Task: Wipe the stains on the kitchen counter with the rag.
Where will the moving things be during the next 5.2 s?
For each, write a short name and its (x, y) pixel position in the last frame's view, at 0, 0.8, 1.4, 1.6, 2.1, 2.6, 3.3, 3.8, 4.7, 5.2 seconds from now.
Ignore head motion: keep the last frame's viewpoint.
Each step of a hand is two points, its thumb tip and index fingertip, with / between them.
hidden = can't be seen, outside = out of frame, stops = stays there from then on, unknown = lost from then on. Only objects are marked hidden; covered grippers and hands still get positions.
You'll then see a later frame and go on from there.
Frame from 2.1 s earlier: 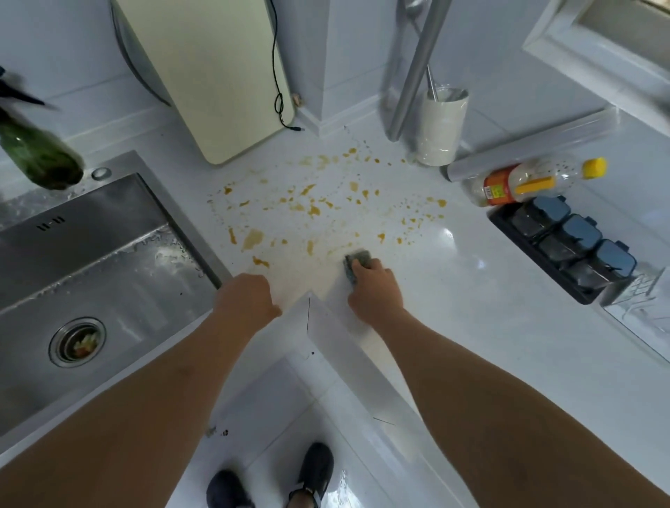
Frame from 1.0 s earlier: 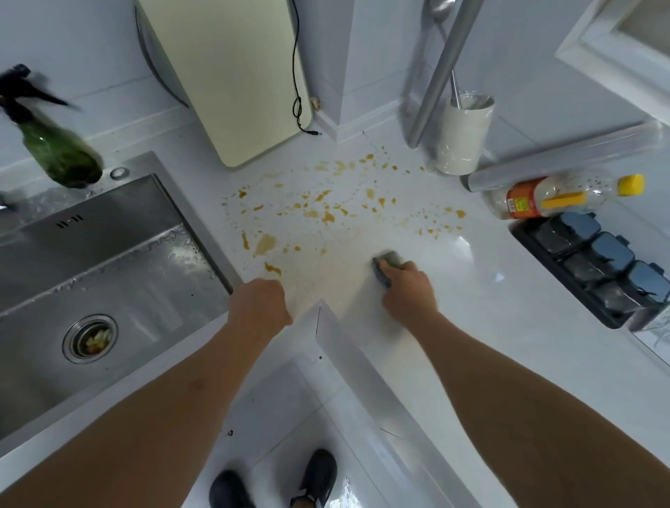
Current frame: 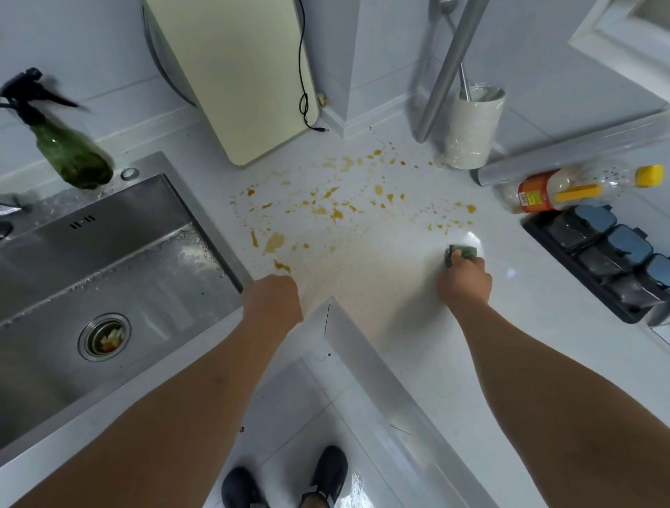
dark green rag: (460, 255) (436, 289) (432, 289) (409, 272) (272, 265) (301, 231) (264, 240) (260, 185) (238, 187) (278, 209)
left hand: (293, 314)/(282, 311) (290, 308)/(285, 306) (291, 308)/(286, 310) (298, 309)/(280, 316) (250, 323)/(237, 291) (251, 323)/(238, 278) (237, 259)/(218, 244) (236, 256)/(206, 218) stops
right hand: (455, 271)/(458, 250) (436, 305)/(443, 285) (437, 299)/(434, 281) (404, 287)/(410, 269) (270, 292)/(272, 276) (300, 250)/(305, 234) (269, 254)/(269, 245) (263, 200)/(261, 191) (251, 199)/(242, 190) (290, 219)/(282, 209)

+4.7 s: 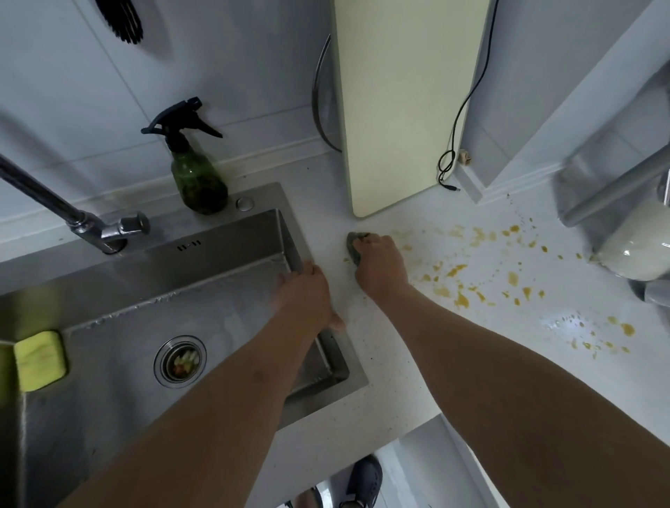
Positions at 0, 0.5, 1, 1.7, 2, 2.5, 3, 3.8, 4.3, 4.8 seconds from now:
dark green rag: (356, 244) (397, 280) (352, 285) (389, 225) (364, 259) (384, 230) (402, 291) (577, 377) (646, 357) (530, 329)
left hand: (345, 327)/(314, 265) (342, 328)/(313, 268) (337, 320)/(309, 271) (340, 327)/(314, 284) (341, 327)/(316, 285) (343, 327)/(314, 282) (337, 328)/(315, 282) (487, 369)/(448, 331) (504, 382)/(459, 345) (519, 385)/(472, 348)
right hand: (369, 262)/(358, 247) (410, 297)/(400, 280) (355, 306)/(353, 291) (395, 244)/(394, 236) (374, 280)/(368, 255) (387, 254)/(388, 231) (403, 322)/(407, 290) (576, 412)/(576, 375) (653, 386)/(649, 363) (535, 361)/(527, 330)

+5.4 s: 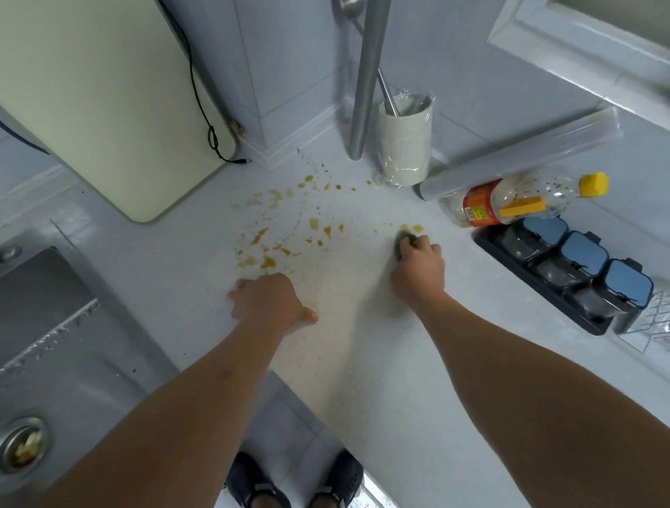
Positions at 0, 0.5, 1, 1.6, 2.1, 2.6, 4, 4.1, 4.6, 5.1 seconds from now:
dark green rag: (404, 243) (358, 280) (441, 236) (354, 282) (377, 275) (246, 292) (316, 249) (326, 240) (221, 249) (301, 239)
left hand: (316, 315)/(280, 309) (322, 316)/(279, 308) (320, 316)/(279, 309) (316, 312)/(262, 300) (256, 325)/(209, 292) (223, 339)/(195, 300) (211, 319)/(190, 273) (212, 319)/(191, 270) stops
right hand: (408, 268)/(406, 245) (365, 288)/(354, 266) (419, 255)/(442, 244) (357, 298)/(356, 282) (370, 305)/(372, 291) (229, 323)/(243, 310) (307, 279)/(311, 250) (317, 270)/(324, 242) (220, 281)/(218, 253) (291, 261)/(300, 238)

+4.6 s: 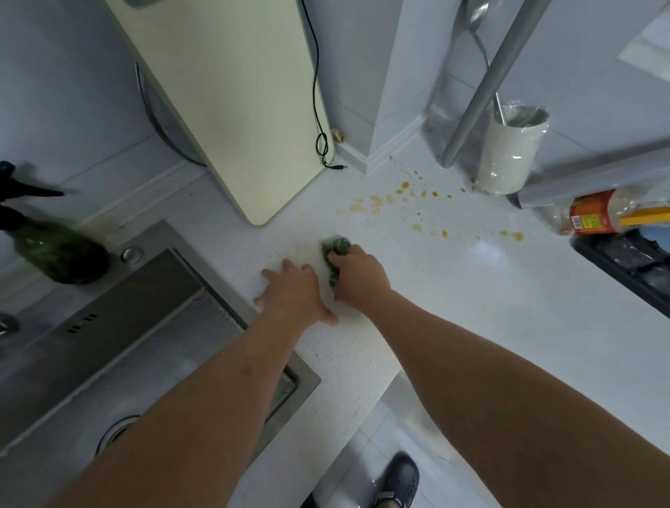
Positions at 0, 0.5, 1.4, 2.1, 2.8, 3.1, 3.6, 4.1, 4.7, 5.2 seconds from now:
dark green rag: (336, 253) (411, 245) (426, 262) (541, 251) (468, 245) (526, 236) (467, 260) (504, 250) (567, 266) (454, 277)
left hand: (338, 322)/(304, 273) (338, 323)/(306, 270) (358, 301)/(320, 256) (428, 302)/(369, 255) (429, 301)/(371, 261) (428, 301)/(374, 261) (429, 302)/(376, 268) (430, 301)/(375, 263) (430, 301)/(375, 258) (428, 303)/(377, 268)
right hand: (337, 284)/(330, 257) (403, 266)/(406, 243) (424, 286)/(419, 259) (534, 275)/(530, 252) (467, 270)/(458, 247) (517, 259)/(513, 239) (482, 270)/(467, 242) (501, 258)/(501, 237) (582, 284)/(572, 262) (465, 301)/(452, 276)

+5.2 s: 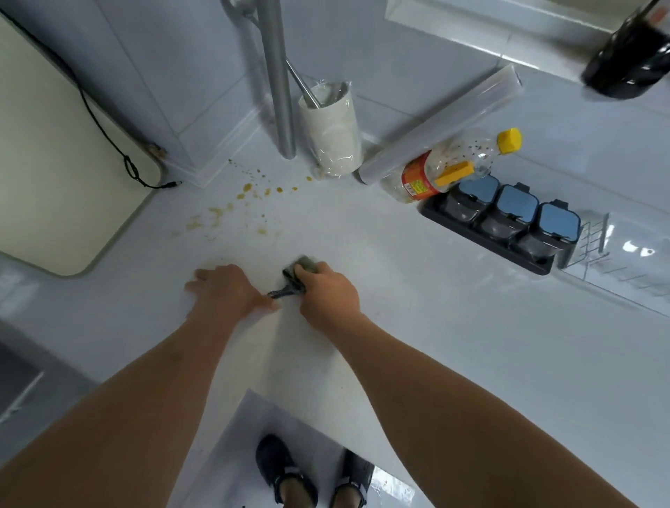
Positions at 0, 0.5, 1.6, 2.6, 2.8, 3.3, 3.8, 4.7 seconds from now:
dark green rag: (296, 275) (404, 255) (301, 203) (262, 203) (268, 187) (226, 175) (257, 174) (253, 202)
left hand: (277, 308)/(225, 284) (273, 293)/(223, 288) (200, 295)/(179, 275) (204, 292)/(176, 272) stops
right hand: (310, 297)/(297, 275) (405, 276)/(411, 263) (311, 217)/(306, 195) (275, 216)/(258, 192) (282, 198)/(276, 177) (234, 183)/(227, 169) (256, 187)/(255, 169) (259, 222)/(261, 212)

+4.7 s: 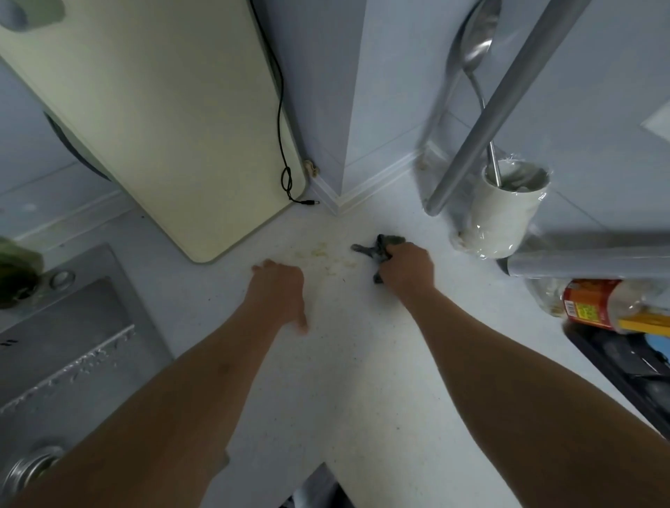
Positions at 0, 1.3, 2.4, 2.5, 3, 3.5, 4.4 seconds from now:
dark green rag: (382, 251) (279, 276) (299, 248) (289, 241) (215, 297) (401, 293) (438, 360)
left hand: (306, 332)/(286, 291) (303, 349)/(264, 259) (245, 344)/(206, 307) (245, 343)/(207, 306) (239, 357)/(204, 287) (333, 360)/(311, 286) (364, 381)/(360, 315)
right hand: (382, 274)/(386, 264) (289, 291)/(291, 290) (312, 261)/(305, 246) (299, 254)/(296, 240) (222, 321)/(224, 318) (413, 316)/(404, 290) (440, 390)/(430, 360)

